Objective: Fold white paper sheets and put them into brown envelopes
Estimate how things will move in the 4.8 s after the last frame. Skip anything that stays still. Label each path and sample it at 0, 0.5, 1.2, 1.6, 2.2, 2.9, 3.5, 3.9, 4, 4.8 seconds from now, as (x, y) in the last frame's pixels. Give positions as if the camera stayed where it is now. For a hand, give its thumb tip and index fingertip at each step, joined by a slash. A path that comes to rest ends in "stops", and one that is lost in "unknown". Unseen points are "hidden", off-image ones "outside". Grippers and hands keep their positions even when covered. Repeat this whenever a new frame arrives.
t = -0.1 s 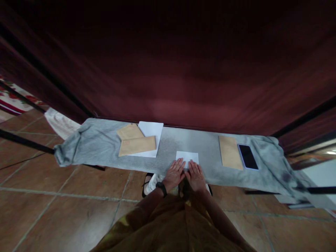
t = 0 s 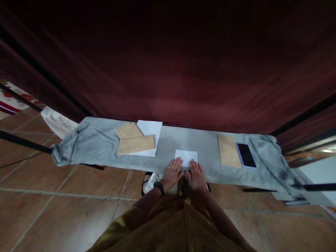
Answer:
brown envelope: (136, 144) (136, 144) (136, 144) (136, 144) (136, 144) (136, 144) (136, 144) (135, 145) (138, 145) (170, 164)
folded white paper sheet: (186, 158) (187, 159) (187, 160) (189, 168) (187, 164) (187, 161) stops
left hand: (182, 173)/(183, 162) (185, 169)/(187, 161) (177, 167)/(183, 163) (180, 164)/(181, 163) (178, 161)/(176, 151) (190, 162)/(189, 155) (166, 154)/(164, 148) (154, 148)/(154, 147) (157, 150)/(157, 149) (177, 177)/(179, 157)
right hand: (188, 173)/(189, 163) (191, 173)/(192, 163) (190, 173)/(192, 164) (199, 168)/(196, 165) (197, 157)/(197, 156) (190, 166)/(188, 157) (189, 165)/(190, 157) (189, 165)/(190, 157) (189, 164)/(190, 157) (185, 174)/(181, 170)

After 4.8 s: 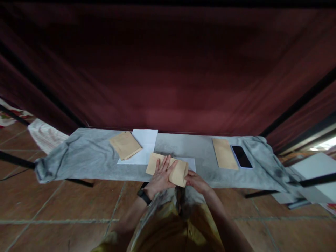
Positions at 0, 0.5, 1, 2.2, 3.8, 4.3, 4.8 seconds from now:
brown envelope: (167, 169) (176, 172) (175, 172) (175, 173) (183, 194) (185, 201) (171, 186)
left hand: (175, 184)/(176, 162) (177, 189)/(184, 163) (179, 187)/(182, 163) (183, 189)/(183, 165) (177, 201)/(187, 186) (180, 214)/(188, 196) (172, 200)/(173, 178)
right hand: (183, 178)/(179, 175) (191, 180)/(187, 178) (193, 176)/(189, 176) (196, 173)/(192, 171) (190, 187)/(187, 187) unknown

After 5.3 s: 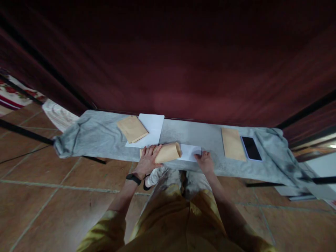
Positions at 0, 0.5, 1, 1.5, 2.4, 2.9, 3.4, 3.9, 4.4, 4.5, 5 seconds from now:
brown envelope: (161, 153) (162, 153) (162, 154) (162, 155) (173, 153) (176, 154) (178, 154) (180, 155) (183, 155) (186, 152) (187, 149)
folded white paper sheet: (190, 153) (191, 152) (195, 147) (195, 153) (197, 149) (201, 152) (204, 154) (207, 156) hidden hidden hidden
left hand: (163, 164)/(161, 146) (163, 166)/(161, 146) (163, 165)/(161, 146) (163, 166)/(163, 148) (173, 165)/(175, 145) (174, 166)/(178, 147) (175, 165)/(180, 147) (177, 165)/(183, 147) (180, 165)/(184, 148) (182, 164)/(181, 147) (195, 166)/(192, 165)
right hand: (196, 156)/(201, 154) (197, 154)/(201, 155) (203, 153)/(201, 152) (200, 156)/(199, 160) (190, 156)/(189, 158) (192, 158)/(190, 157) (192, 157)/(192, 155) (194, 158)/(194, 157) (197, 159)/(197, 157) (199, 158)/(198, 157) (199, 160)/(199, 156)

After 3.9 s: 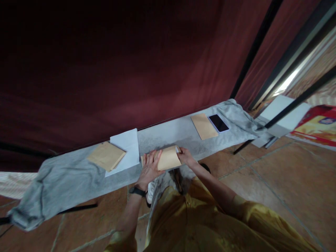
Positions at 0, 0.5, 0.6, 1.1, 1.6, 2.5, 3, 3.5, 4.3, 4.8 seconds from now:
brown envelope: (162, 159) (164, 157) (165, 154) (164, 151) (167, 150) (167, 145) (164, 146) stops
left hand: (163, 169)/(160, 151) (165, 168)/(161, 151) (165, 167)/(157, 152) (177, 162)/(174, 163) (178, 161)/(175, 161) (166, 156)/(162, 150) (164, 157)/(164, 151) (173, 139)/(170, 132) (170, 156)/(171, 149) (167, 161)/(168, 157)

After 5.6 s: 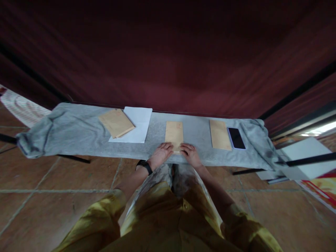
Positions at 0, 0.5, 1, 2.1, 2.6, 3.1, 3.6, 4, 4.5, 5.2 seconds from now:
brown envelope: (174, 136) (175, 136) (175, 135) (174, 136) (174, 136) (174, 137) (174, 136) (178, 130) (185, 136) (181, 136)
left hand: (173, 152)/(175, 148) (182, 140)/(183, 134) (171, 153)/(175, 148) (187, 143)/(185, 135) (185, 137)/(183, 130) (170, 153)/(168, 145) (168, 148)/(165, 141) (177, 147)/(177, 140) (178, 150)/(176, 142) (184, 144)/(184, 136)
right hand: (182, 151)/(179, 148) (181, 151)/(179, 148) (182, 153)/(179, 149) (177, 161)/(176, 153) (179, 161)/(178, 151) (178, 162)/(176, 151) (175, 158)/(176, 151) (179, 151)/(179, 147) (185, 149)/(181, 152) (183, 157)/(183, 149)

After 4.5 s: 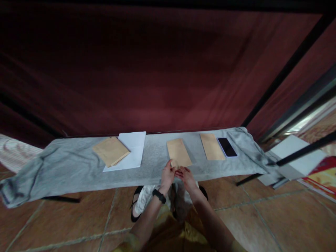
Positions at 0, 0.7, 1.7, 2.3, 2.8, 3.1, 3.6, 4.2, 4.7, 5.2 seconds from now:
left hand: (175, 168)/(172, 160) (180, 161)/(179, 153) (185, 168)/(186, 159) (184, 184)/(188, 173) (184, 184)/(188, 173) (184, 185)/(186, 174) (182, 164)/(182, 156) (182, 159)/(182, 151) (180, 182)/(182, 169) (180, 184)/(183, 171)
right hand: (181, 166)/(178, 171) (181, 176)/(180, 166) (187, 174)/(181, 170) (172, 157)/(169, 152) (176, 157)/(174, 150) (181, 162)/(179, 154) (183, 177)/(180, 167) (183, 176)/(180, 166) (184, 175)/(181, 167) (175, 156)/(177, 149)

